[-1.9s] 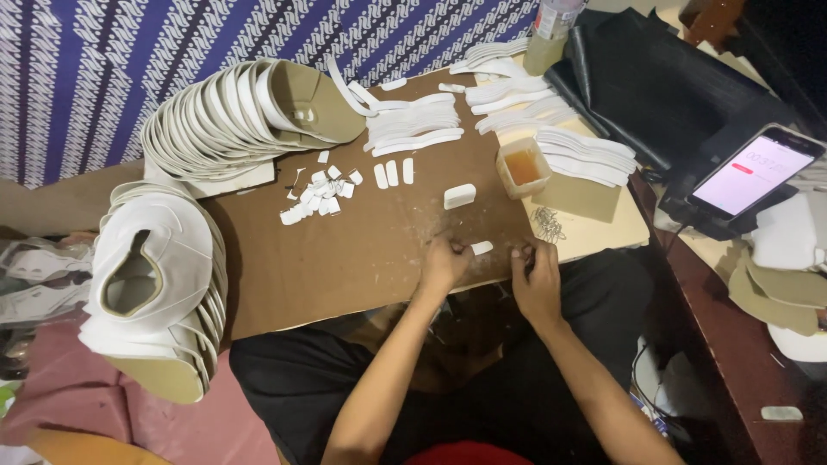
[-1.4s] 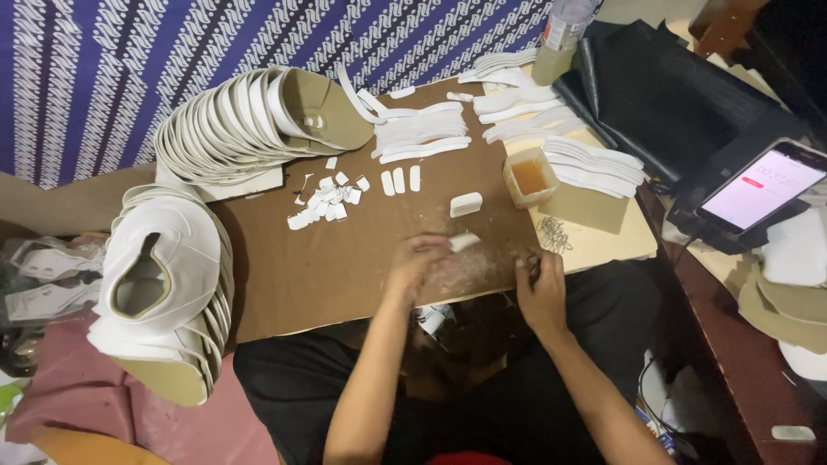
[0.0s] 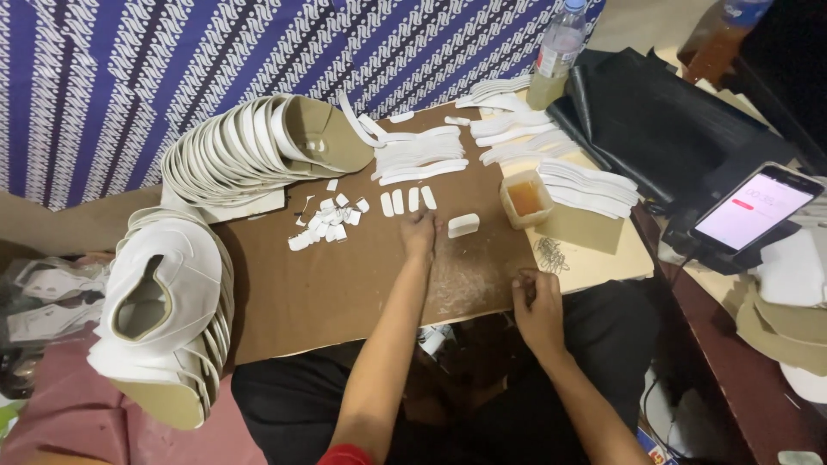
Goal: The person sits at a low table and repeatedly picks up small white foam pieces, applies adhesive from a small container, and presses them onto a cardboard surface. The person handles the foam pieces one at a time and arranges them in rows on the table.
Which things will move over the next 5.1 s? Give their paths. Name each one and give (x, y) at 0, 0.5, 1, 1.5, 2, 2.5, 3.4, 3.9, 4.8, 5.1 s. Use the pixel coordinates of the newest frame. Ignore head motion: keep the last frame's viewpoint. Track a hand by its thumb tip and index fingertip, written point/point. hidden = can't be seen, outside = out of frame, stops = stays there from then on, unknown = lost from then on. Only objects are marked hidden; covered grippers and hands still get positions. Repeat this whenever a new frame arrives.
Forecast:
small white oblong foam piece: hidden hidden hidden hidden (465, 223) (475, 266) (484, 280) stops
left hand: (432, 212)/(430, 208) (421, 217)/(420, 212) (414, 222)/(412, 215) (460, 232)/(461, 215) (459, 231)/(460, 219) (468, 274)/(460, 265) (479, 291)/(470, 287) (480, 290)/(470, 283) (476, 299)/(459, 285) (476, 305)/(457, 286)
right hand: (517, 282)/(525, 274) (517, 282)/(524, 274) (515, 280)/(524, 274) (511, 217)/(531, 195) (516, 209)/(525, 205) (534, 224)/(546, 223) (515, 279)/(517, 270) (501, 303)/(501, 291) (493, 307)/(488, 288) (488, 311)/(487, 298)

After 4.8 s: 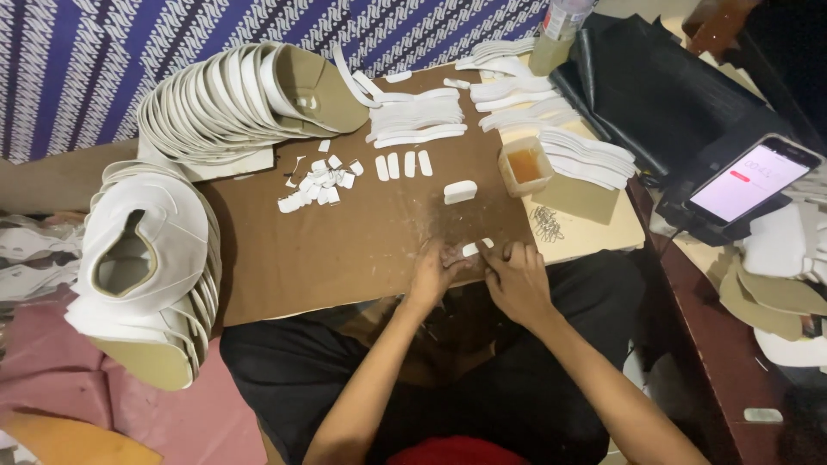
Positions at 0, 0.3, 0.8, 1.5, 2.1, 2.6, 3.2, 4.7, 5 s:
small white oblong foam piece: (477, 247) (478, 247) (477, 248) (474, 249) (478, 248) (479, 248) (478, 247) (476, 226) (465, 215)
left hand: (470, 264)/(453, 251) (470, 271)/(452, 251) (471, 273)/(451, 251) (467, 261)/(456, 253) (472, 256)/(466, 246) (473, 253)/(464, 244) (468, 250)/(460, 242) (467, 243)/(446, 237) (461, 233)/(438, 228)
right hand: (488, 272)/(482, 254) (482, 276)/(482, 264) (481, 285)/(478, 270) (492, 268)/(492, 253) (516, 256)/(521, 250) (516, 257)/(523, 247) (516, 257)/(524, 246) (492, 223)/(507, 205) (477, 212)/(494, 190)

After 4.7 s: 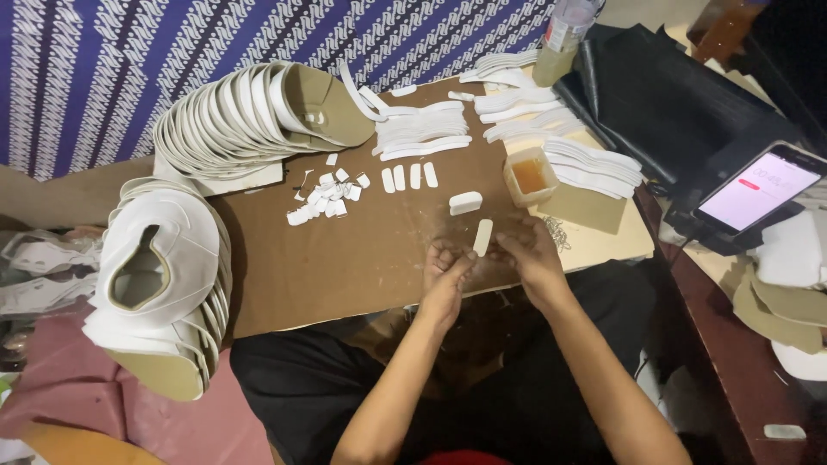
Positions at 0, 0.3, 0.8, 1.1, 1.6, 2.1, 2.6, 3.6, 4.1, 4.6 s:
small white oblong foam piece: (483, 236) (472, 225) (453, 167) (442, 167) stops
small white oblong foam piece: hidden hidden hidden hidden hidden hidden (461, 194) (481, 260) stops
left hand: (475, 253)/(454, 247) (468, 243)/(446, 239) (432, 239)/(422, 236) (430, 263)/(431, 259) (427, 265)/(430, 259) (430, 265)/(428, 253) (428, 267)/(431, 257) (459, 278)/(464, 267) (468, 284)/(472, 269) (466, 288)/(471, 268)
right hand: (500, 233)/(514, 215) (484, 222)/(501, 200) (455, 167)/(468, 139) (451, 163)/(454, 142) (448, 156)/(451, 143) (460, 137)/(452, 117) (469, 201)/(454, 176) (479, 270)/(475, 239) (519, 205)/(536, 175) (525, 183)/(536, 172)

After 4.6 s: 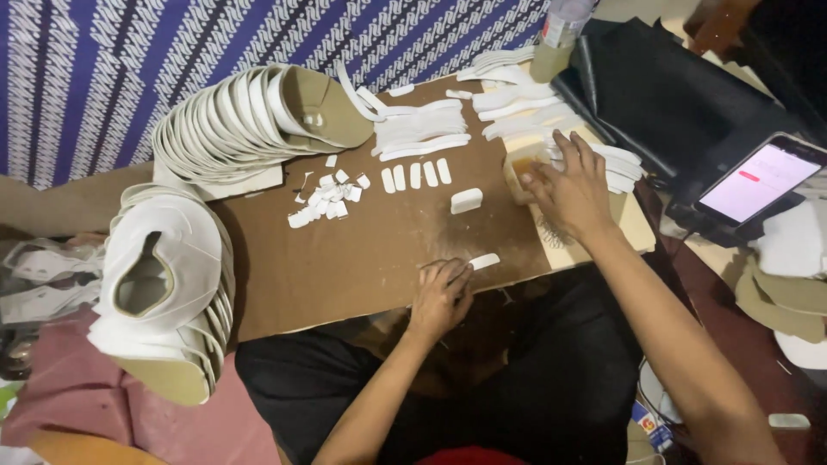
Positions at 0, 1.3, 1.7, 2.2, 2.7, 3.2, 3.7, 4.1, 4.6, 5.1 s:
left hand: (469, 288)/(473, 268) (469, 286)/(474, 268) (469, 286)/(474, 269) (464, 284)/(468, 273) (460, 280)/(461, 276) (460, 278)/(460, 278) (461, 278)/(461, 278) (461, 278)/(461, 278) (461, 275)/(457, 281) (476, 272)/(468, 265)
right hand: (526, 181)/(536, 170) (494, 287)/(498, 272) (493, 288)/(500, 271) (483, 298)/(481, 265) (481, 300)/(482, 283) (484, 293)/(483, 279) (494, 283)/(499, 268) (500, 290)/(503, 272) (483, 302)/(480, 285) (526, 261)/(536, 232)

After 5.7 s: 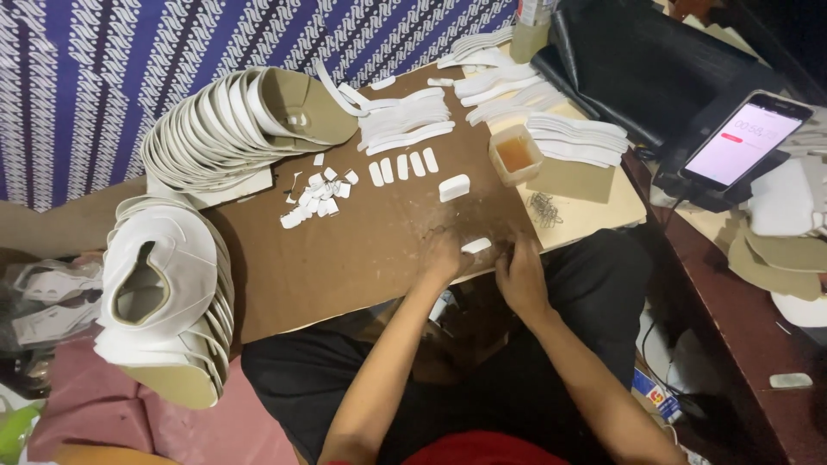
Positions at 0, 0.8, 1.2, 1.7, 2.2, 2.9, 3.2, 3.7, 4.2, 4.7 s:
small white oblong foam piece: (476, 245) (477, 244) (477, 246) (481, 242) (473, 225) (445, 154) (441, 151) stops
left hand: (468, 253)/(457, 244) (464, 255)/(459, 237) (463, 247)/(459, 244) (480, 250)/(472, 254) (466, 238)/(465, 232) (426, 230)/(422, 220) (424, 248)/(423, 238) (420, 251)/(422, 247) stops
right hand: (501, 254)/(507, 231) (498, 254)/(507, 222) (500, 255)/(505, 227) (500, 249)/(508, 223) (497, 227)/(518, 203) (451, 155)/(465, 125) (446, 138)/(453, 124) (448, 139)/(450, 143) (458, 185)/(433, 157) (454, 179)/(435, 162)

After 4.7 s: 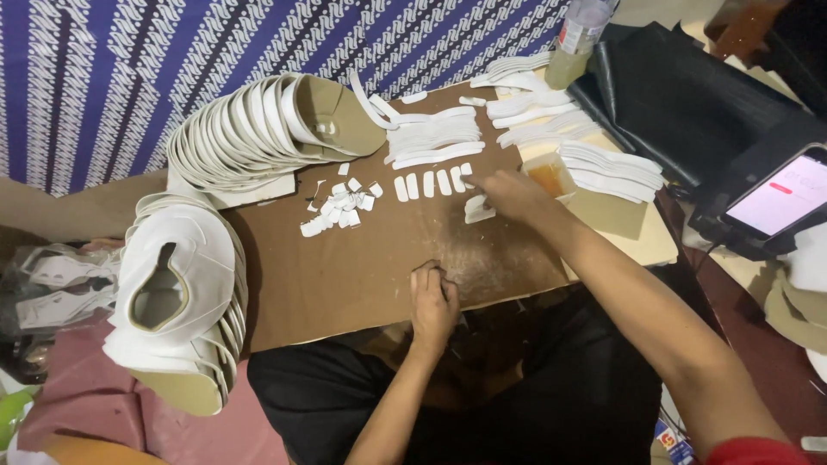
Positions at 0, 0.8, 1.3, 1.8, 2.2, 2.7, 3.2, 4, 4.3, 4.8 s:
small white oblong foam piece: (478, 203) (493, 275) stops
left hand: (442, 280)/(446, 280) (471, 302)/(476, 283) (478, 307)/(483, 285) (476, 306)/(485, 284) (476, 305)/(485, 284) (476, 305)/(485, 283) (475, 304)/(485, 284) (469, 298)/(471, 286) stops
right hand: (487, 207)/(468, 188) (490, 283)/(479, 257) (538, 226)/(554, 186) (529, 197)/(545, 192) (553, 214)/(564, 202) (513, 291)/(514, 281) (507, 305)/(506, 281) (503, 310)/(497, 284) (497, 313)/(494, 293) (495, 315)/(489, 291)

